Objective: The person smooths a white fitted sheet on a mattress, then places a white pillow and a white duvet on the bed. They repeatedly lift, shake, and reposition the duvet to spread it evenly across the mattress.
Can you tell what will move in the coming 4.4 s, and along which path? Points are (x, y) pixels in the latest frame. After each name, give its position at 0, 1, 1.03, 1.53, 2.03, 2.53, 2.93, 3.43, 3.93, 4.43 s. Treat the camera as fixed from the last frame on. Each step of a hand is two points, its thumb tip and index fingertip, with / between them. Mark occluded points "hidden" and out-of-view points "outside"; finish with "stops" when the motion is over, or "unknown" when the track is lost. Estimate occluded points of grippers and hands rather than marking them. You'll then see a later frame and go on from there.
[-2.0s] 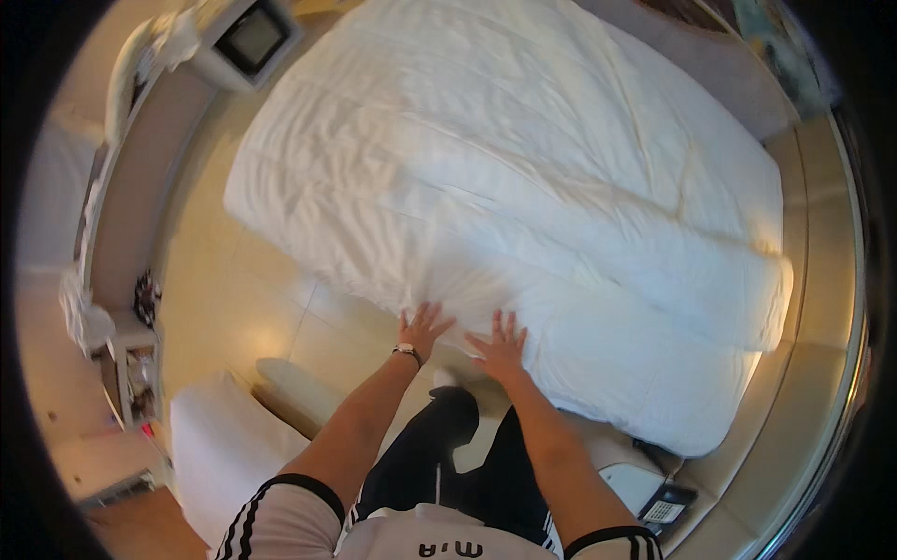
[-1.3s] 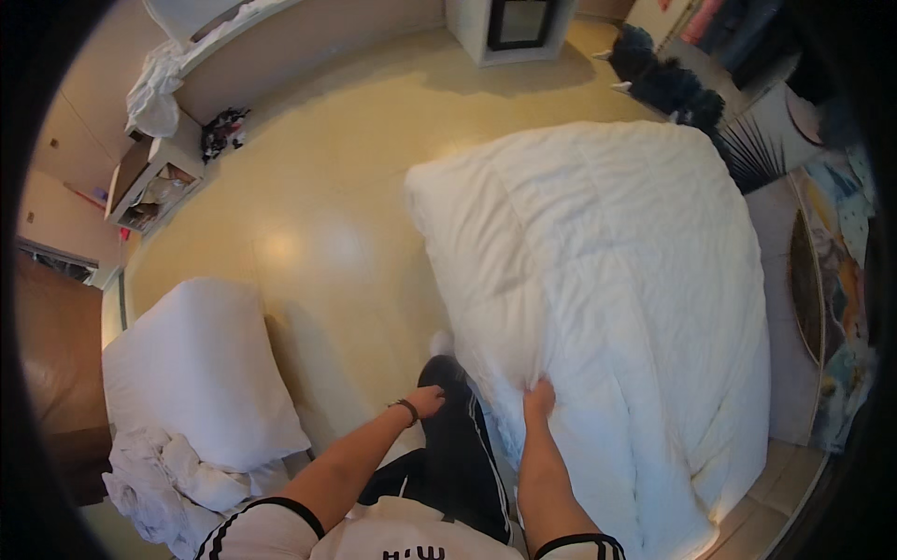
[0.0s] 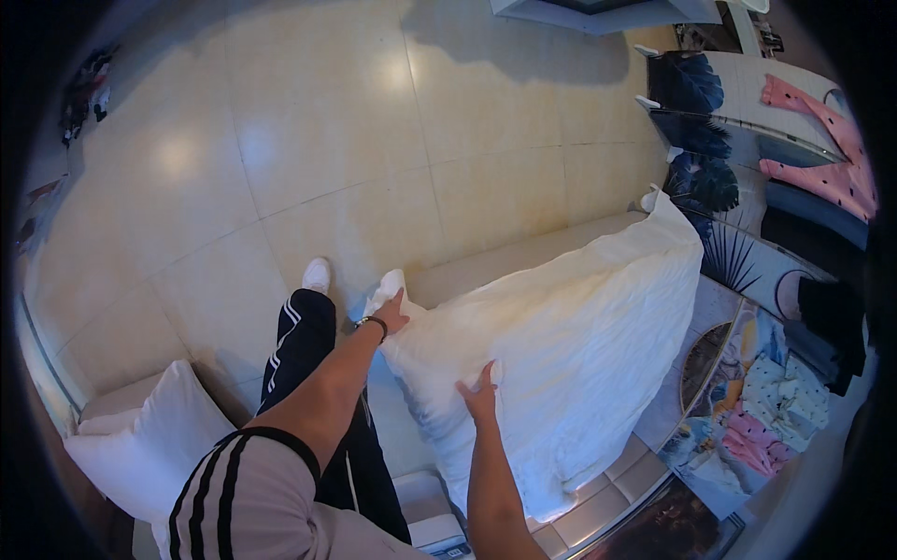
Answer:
white quilted duvet: (561, 364) (600, 372) (594, 368) (599, 362) (649, 332) (679, 335) (675, 351) (669, 353) (662, 348) (636, 367)
left hand: (410, 315)/(399, 295) (451, 260)/(442, 257) (456, 257)/(447, 254) (566, 267)/(555, 262) (621, 229)/(612, 225) (678, 248)/(661, 244) (693, 243)/(690, 243) (697, 245)/(692, 247) (697, 197)/(691, 194) (696, 248)/(691, 247)
right hand: (456, 383)/(495, 357) (485, 303)/(487, 309) (481, 302)/(481, 305) (517, 292)/(510, 295) (637, 265)/(640, 277) (670, 270)/(666, 273) (674, 287)/(664, 290) (660, 273)/(656, 281) (694, 253)/(691, 255) (673, 241)/(667, 249)

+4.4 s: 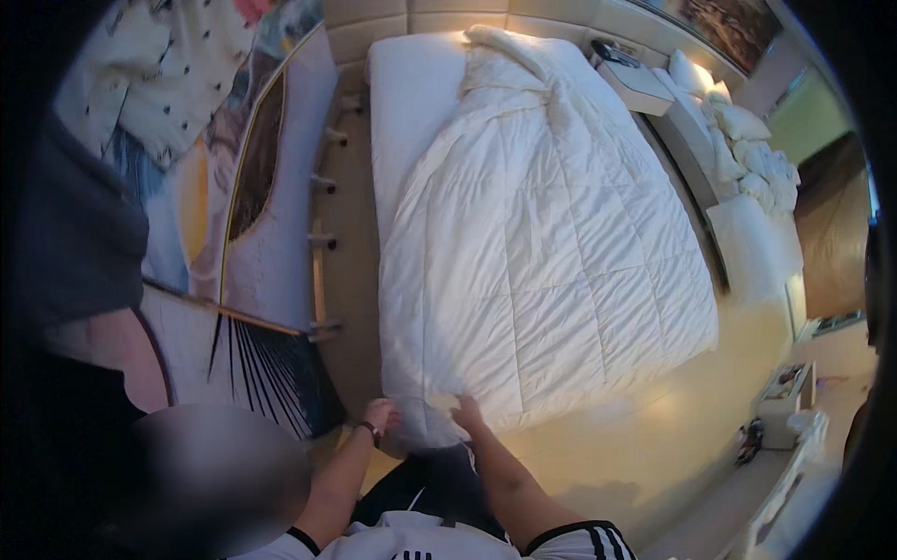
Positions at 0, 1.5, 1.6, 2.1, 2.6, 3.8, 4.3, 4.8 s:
white quilted duvet: (540, 245) (490, 131) (500, 134) (522, 144) (505, 128) (502, 88) (483, 63) (474, 34)
left hand: (393, 406)/(395, 403) (367, 214)/(370, 214) (364, 218)/(368, 219) (339, 190)/(346, 194) (382, 162)/(384, 165) (376, 95)/(383, 104) (399, 56)/(401, 59) (376, 48)/(385, 50)
right hand: (449, 408)/(450, 393) (395, 172)/(418, 173) (396, 177)/(416, 174) (400, 169)/(403, 170) (386, 175)/(392, 175) (394, 86)/(397, 90) (353, 109)/(357, 112) (420, 48)/(412, 57)

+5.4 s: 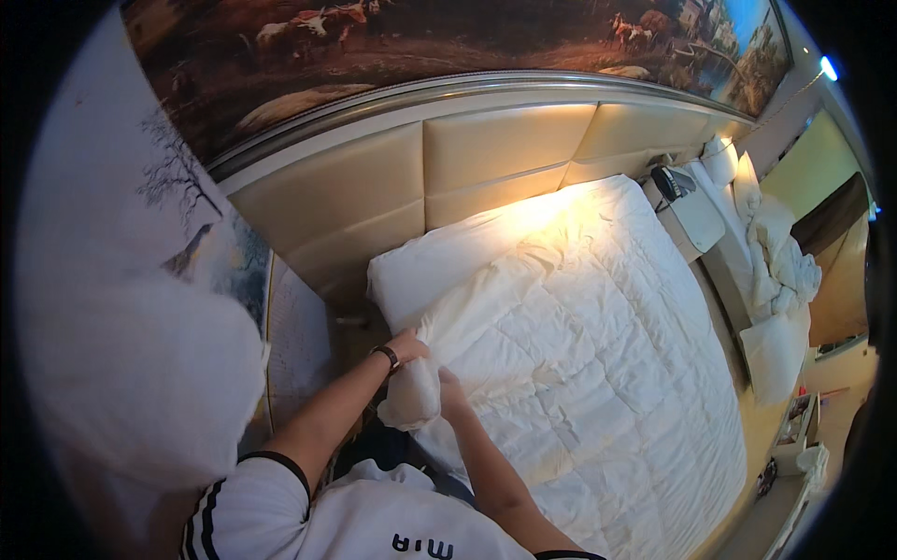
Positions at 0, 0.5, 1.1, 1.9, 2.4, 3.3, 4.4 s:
white quilted duvet: (596, 378) (563, 315) (539, 286) (557, 311) (575, 379) (595, 474) (606, 552)
left hand: (425, 348)/(415, 336) (361, 291)/(362, 284) (390, 282)/(389, 277) (375, 272)/(378, 259) (397, 273)/(395, 261) (442, 450)/(440, 445) outside/(509, 559)
right hand: (422, 379)/(421, 369) (379, 307)/(381, 296) (472, 259)/(476, 256) (452, 274)/(468, 256) (447, 345)/(459, 337) (449, 544)/(443, 553) outside

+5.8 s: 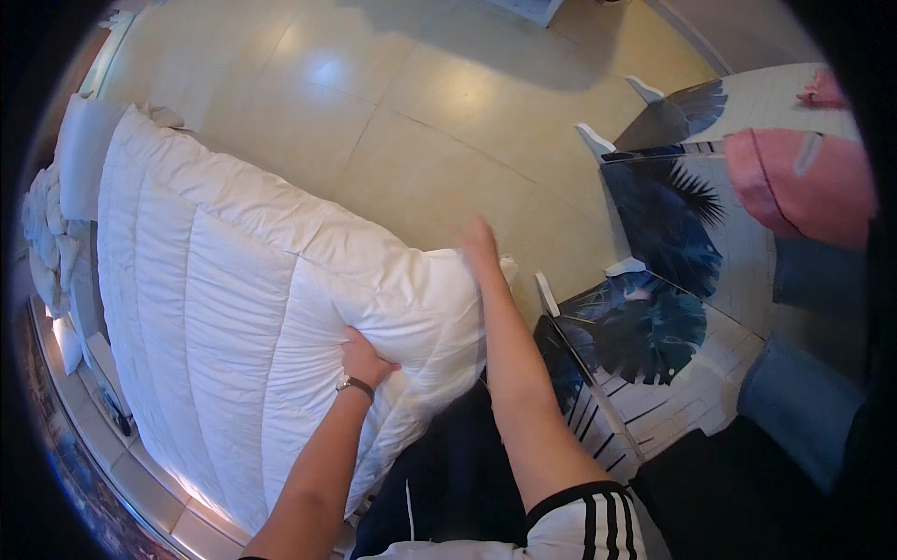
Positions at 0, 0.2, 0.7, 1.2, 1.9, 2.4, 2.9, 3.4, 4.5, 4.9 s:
white quilted duvet: (245, 322) (245, 301) (225, 313) (181, 325) (146, 372) (144, 382) (123, 333) (161, 418) (241, 462) (212, 423)
left hand: (396, 366)/(355, 333) (398, 366)/(356, 335) (405, 364)/(367, 335) (411, 330)/(402, 332) (406, 329)/(372, 337) (381, 382)/(363, 381) (439, 324)/(429, 323) (459, 307)/(445, 314) (422, 263)/(393, 255) (579, 304)/(566, 299)
right hand: (453, 234)/(472, 216) (421, 269)/(439, 244) (458, 263)/(465, 267) (465, 346)/(467, 323) (441, 340)/(444, 340) (250, 240)/(264, 256) (246, 172)/(263, 184) (349, 269)/(362, 265) (250, 257)/(278, 266) (347, 181)/(369, 183)

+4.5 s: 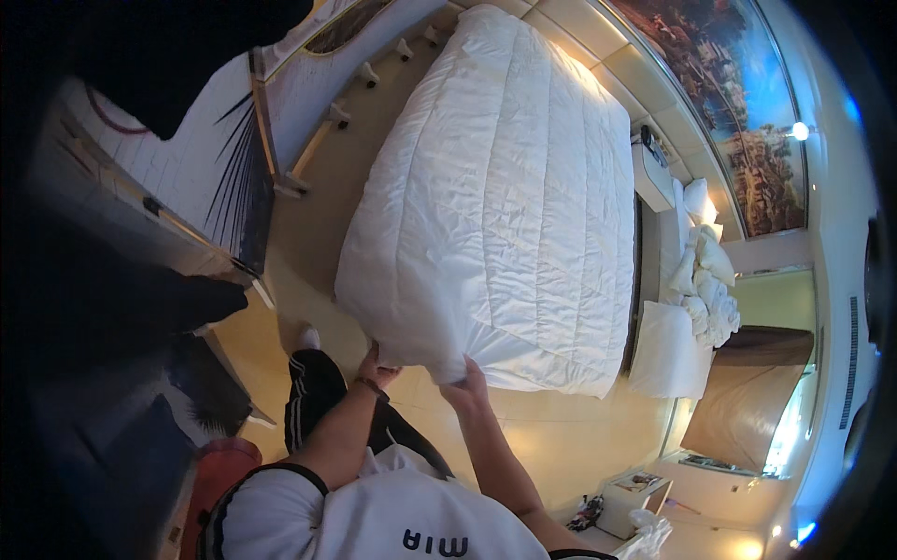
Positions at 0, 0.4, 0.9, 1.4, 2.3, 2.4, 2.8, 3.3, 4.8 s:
white quilted duvet: (505, 210) (519, 236) (510, 243) (506, 232) (511, 229) (520, 233) (530, 249) (540, 255) (564, 220)
left hand: (377, 341)/(393, 340) (293, 344)/(295, 339) (281, 352)/(284, 337) (292, 346)/(292, 344) (295, 312)/(310, 307) (291, 306)/(302, 302) (282, 300)/(292, 294) (272, 293)/(277, 287) (500, 267)/(500, 255)
right hand: (467, 357)/(453, 350) (424, 382)/(412, 380) (397, 390)/(401, 380) (396, 371)/(387, 364) (372, 358)/(368, 363) (371, 360)/(365, 363) (431, 366)/(418, 358) (418, 391)/(418, 389) (520, 345)/(524, 353)

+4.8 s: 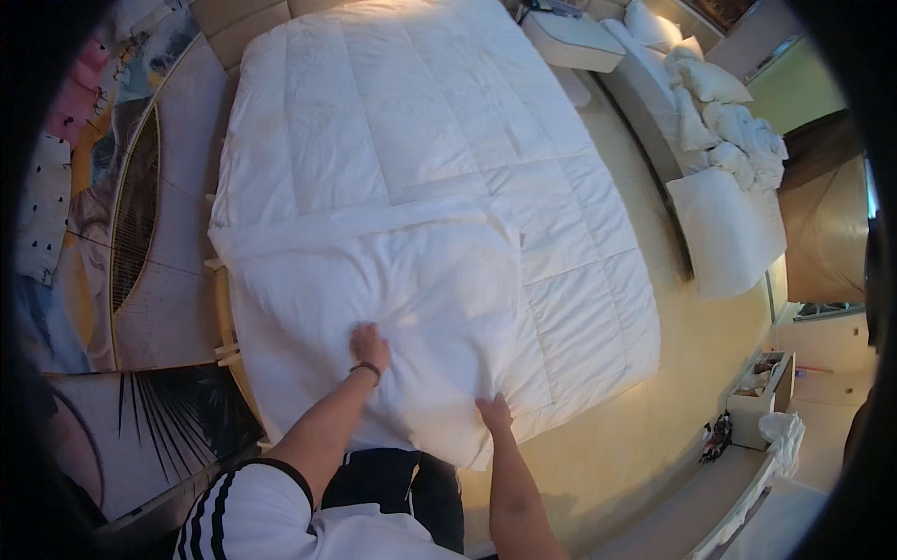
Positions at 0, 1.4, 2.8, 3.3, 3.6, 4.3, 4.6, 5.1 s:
white quilted duvet: (435, 203) (407, 223) (544, 293) (569, 282) (541, 243) (568, 245) (598, 258) (611, 244)
left hand: (387, 338)/(378, 324) (314, 239)/(305, 218) (484, 451)/(493, 439) (535, 402)/(530, 400) (553, 399)/(548, 396) (621, 410)/(614, 411) (634, 388)/(631, 399) (612, 366)/(615, 355)
right hand: (476, 400)/(493, 397) (494, 356)/(517, 353) (502, 456)/(501, 455) (579, 463)/(574, 463) (608, 449)/(601, 450) (634, 365)/(619, 363) (660, 361)/(649, 359) (717, 319)/(708, 314)

